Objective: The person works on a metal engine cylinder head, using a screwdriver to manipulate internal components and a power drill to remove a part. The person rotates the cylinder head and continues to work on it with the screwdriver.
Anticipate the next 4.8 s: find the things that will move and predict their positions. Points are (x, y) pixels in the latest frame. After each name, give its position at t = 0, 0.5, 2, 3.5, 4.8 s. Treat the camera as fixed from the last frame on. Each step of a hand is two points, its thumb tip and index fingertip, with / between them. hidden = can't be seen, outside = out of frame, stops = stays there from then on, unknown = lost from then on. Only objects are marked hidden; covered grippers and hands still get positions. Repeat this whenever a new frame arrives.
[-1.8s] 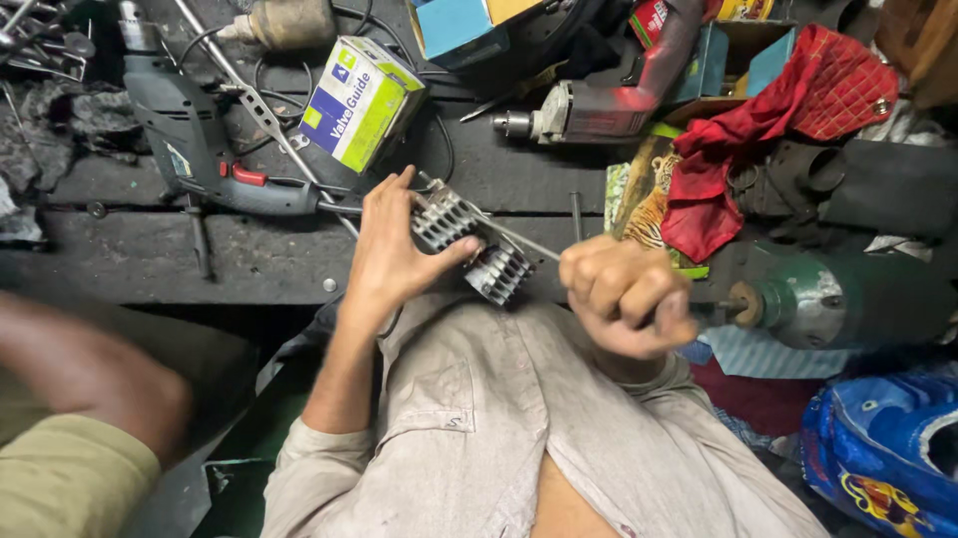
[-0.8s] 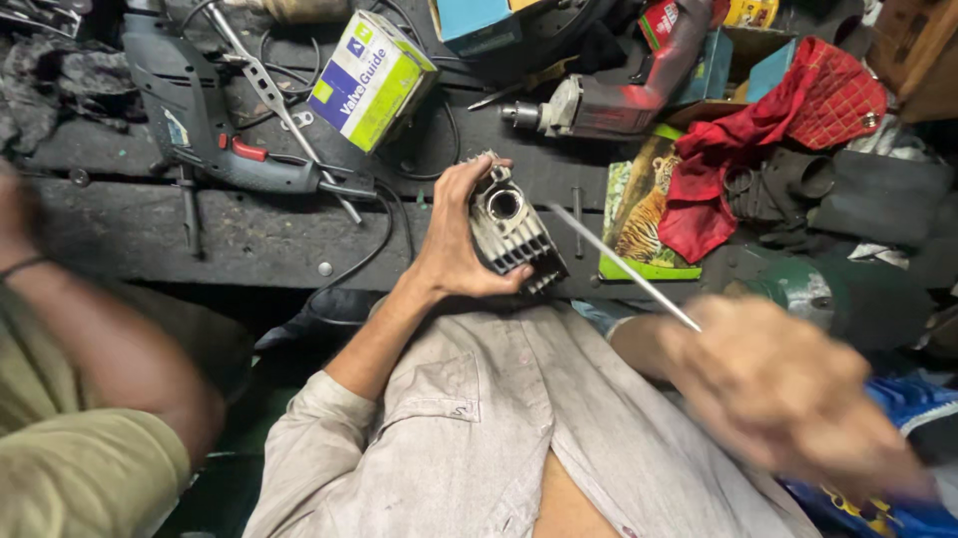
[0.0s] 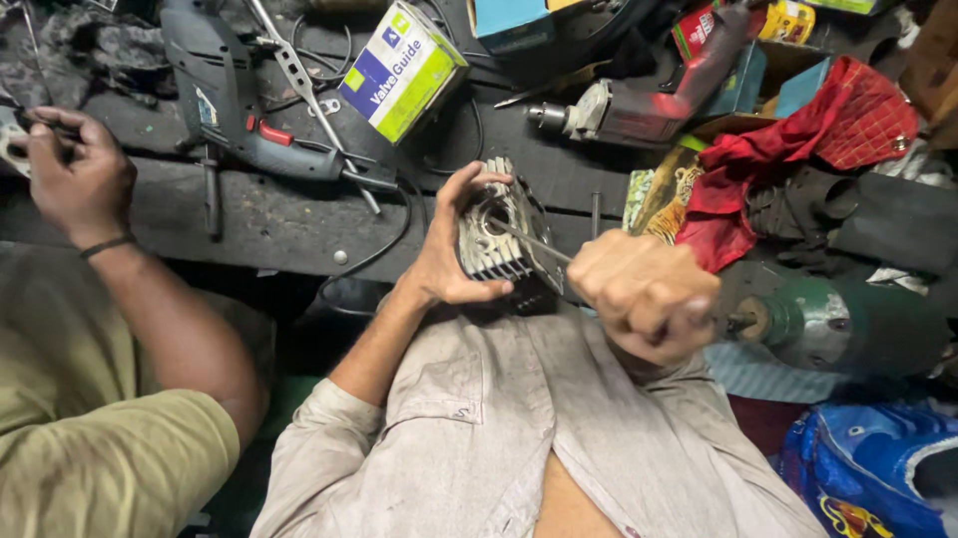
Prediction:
long green-handled screwdriver: (591, 271) (656, 253) (635, 214) (714, 229) (705, 224)
left hand: (507, 287)/(475, 163) (515, 297)/(507, 181) (512, 304)/(500, 175) (515, 302)/(513, 177) (518, 309)/(529, 187)
right hand: (806, 354)/(730, 364) (790, 234)/(725, 285) (823, 208)/(740, 212) (831, 242)/(736, 235) (867, 241)/(769, 237)

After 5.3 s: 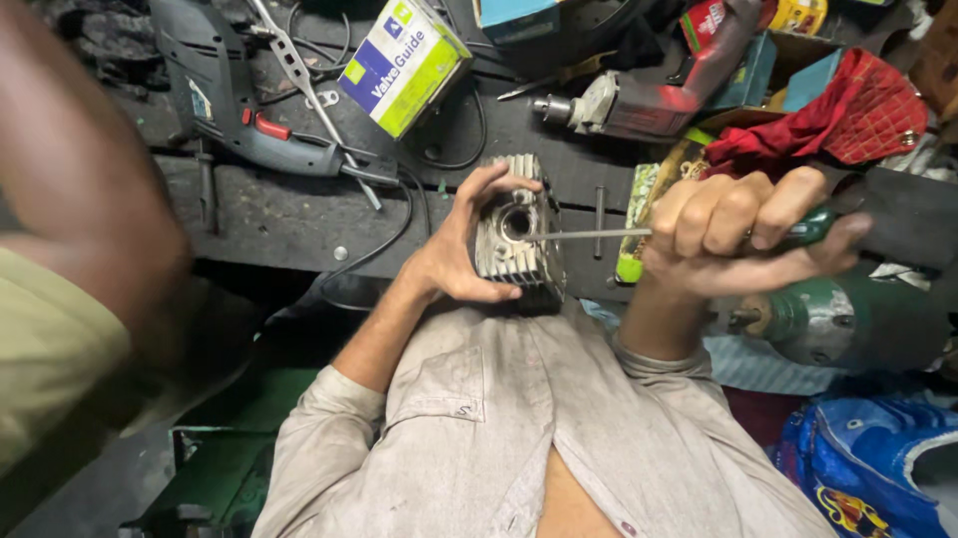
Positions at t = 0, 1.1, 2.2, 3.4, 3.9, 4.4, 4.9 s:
finned metal cylinder head: (516, 233) (515, 240) (548, 206) (541, 189) (536, 180) (541, 181) (548, 189)
long green-handled screwdriver: (681, 230) (631, 220) (639, 247) (642, 234) (561, 233) (633, 261) (632, 267)
left hand: (515, 295)/(502, 163) (515, 301)/(517, 166) (550, 243)/(509, 150) (543, 207)/(492, 140) (547, 204)/(493, 138) (551, 211)/(499, 142) (549, 221)/(514, 152)
right hand: (894, 242)/(790, 248) (791, 238)/(739, 254) (777, 305)/(706, 288) (771, 314)/(715, 262) (608, 307)/(622, 277) (709, 372)/(696, 308) (756, 414)/(729, 328)

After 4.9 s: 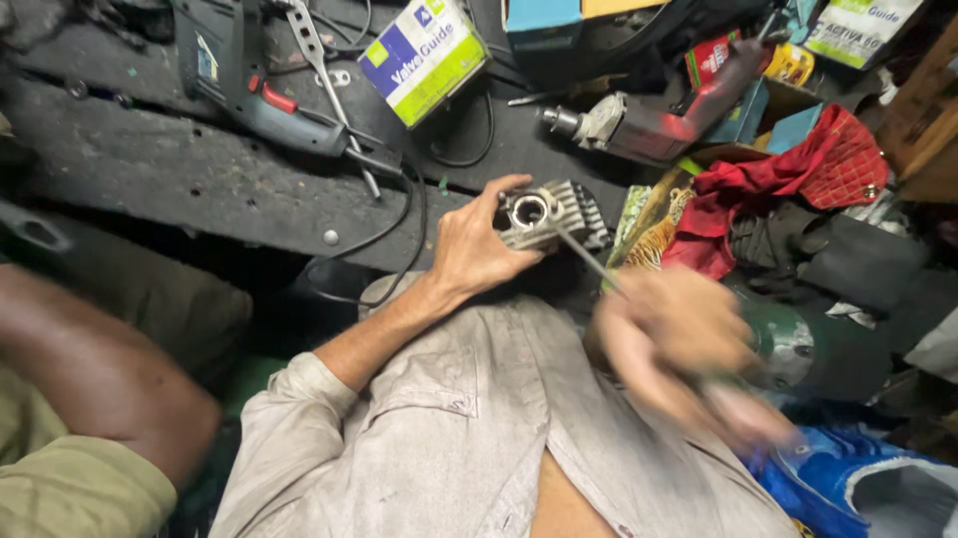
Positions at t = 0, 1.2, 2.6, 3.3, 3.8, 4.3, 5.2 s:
finned metal cylinder head: (551, 218) (550, 247) (538, 269) (549, 276) (539, 274) stops
long green-handled screwdriver: (636, 303) (681, 342) (724, 329) (696, 329) (629, 306) (703, 308) (724, 291)
left hand: (547, 249)/(522, 178) (524, 276)/(526, 166) (506, 290)/(526, 180) (507, 294)/(537, 183) (506, 292)/(534, 180) (508, 287)/(512, 162) (505, 287)/(518, 166)
right hand: (743, 456)/(726, 372) (737, 447)/(723, 377) (777, 410)/(763, 352) (694, 323)/(720, 311) (758, 359)/(753, 324) (818, 376)/(858, 338) (823, 360)/(801, 317)

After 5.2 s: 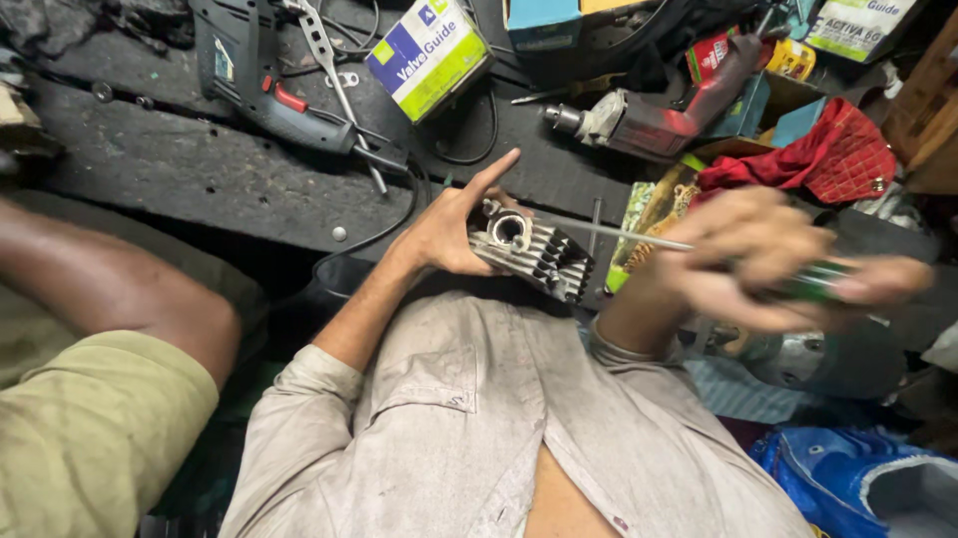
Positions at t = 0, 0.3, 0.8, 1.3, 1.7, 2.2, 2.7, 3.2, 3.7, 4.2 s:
finned metal cylinder head: (531, 250) (531, 253) (536, 258) (534, 255) (534, 255) (528, 254) (533, 249) (555, 219) (536, 220) (548, 228)
long green-handled screwdriver: (708, 253) (668, 252) (666, 251) (664, 246) (710, 279) (584, 233) (660, 251) (740, 273) (695, 296) (645, 248)
left hand: (501, 269)/(510, 150) (505, 271)/(517, 154) (509, 275)/(525, 156) (507, 278)/(528, 162) (507, 277)/(522, 155) (510, 273)/(527, 156) (510, 276)/(526, 157) (549, 246)/(537, 130) (541, 242)/(512, 144) (543, 255)/(529, 157)
right hand: (806, 313)/(782, 271) (767, 293)/(752, 260) (820, 288)/(761, 255) (794, 291)/(770, 260) (841, 302)/(746, 299) (772, 295)/(717, 286) (803, 329)/(767, 288) (862, 372)/(843, 293) (825, 405)/(778, 349) (791, 327)/(727, 294)

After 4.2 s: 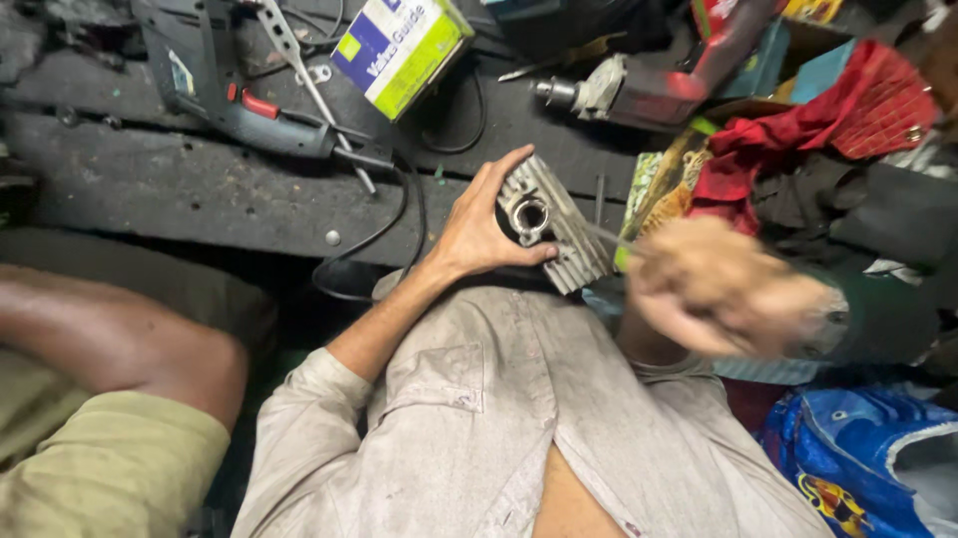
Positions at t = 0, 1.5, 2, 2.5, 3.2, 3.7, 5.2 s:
finned metal cylinder head: (552, 223) (537, 216) (537, 217) (540, 220) (539, 219) (539, 215) (541, 206)
long green-handled screwdriver: (659, 263) (600, 262) (639, 224) (616, 246) (633, 246) (623, 237) (703, 302)
left hand: (548, 252)/(526, 145) (543, 242)/(513, 136) (539, 243)/(522, 141) (538, 248)/(525, 144) (534, 248)/(521, 148) (535, 241)/(523, 145) (541, 227)/(509, 136)
right hand: (826, 359)/(753, 319) (681, 313)/(632, 312) (790, 258)/(720, 269) (699, 285)/(652, 292) (722, 287)/(675, 302) (712, 272)/(670, 284) (778, 368)/(719, 351)

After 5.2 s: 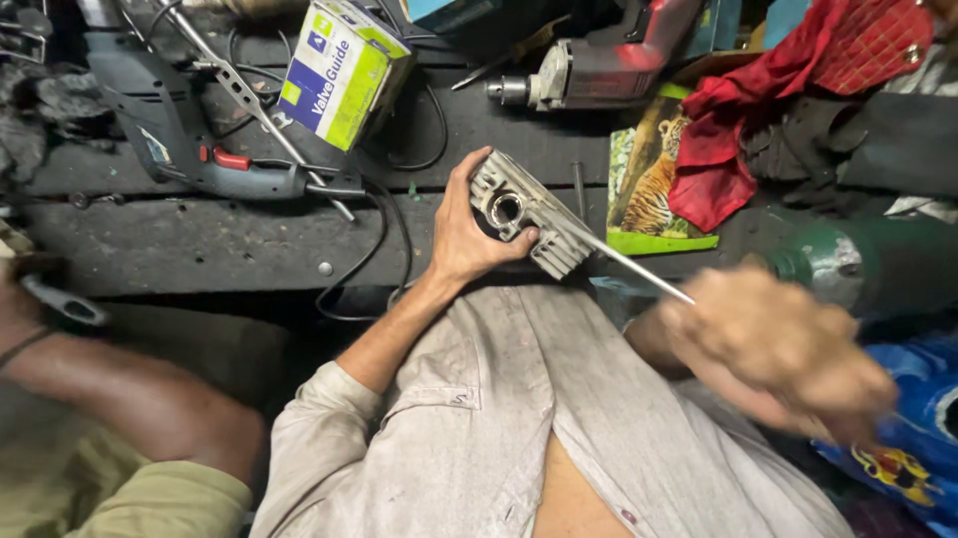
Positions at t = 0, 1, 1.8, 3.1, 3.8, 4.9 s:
finned metal cylinder head: (530, 214) (547, 213) (543, 218) (537, 188) (541, 188) (548, 197)
long green-handled screwdriver: (700, 308) (658, 316) (727, 350) (759, 335) (692, 353) (610, 313)
left hand: (534, 235)/(482, 149) (548, 237)/(497, 146) (546, 238)/(495, 151) (525, 213)/(481, 163) (528, 217)/(486, 162) (533, 229)/(494, 167)
right hand: (786, 376)/(726, 355) (762, 391)/(722, 369) (776, 375)/(702, 360) (888, 431)/(791, 382) (709, 403)/(676, 373) (732, 415)/(692, 371)

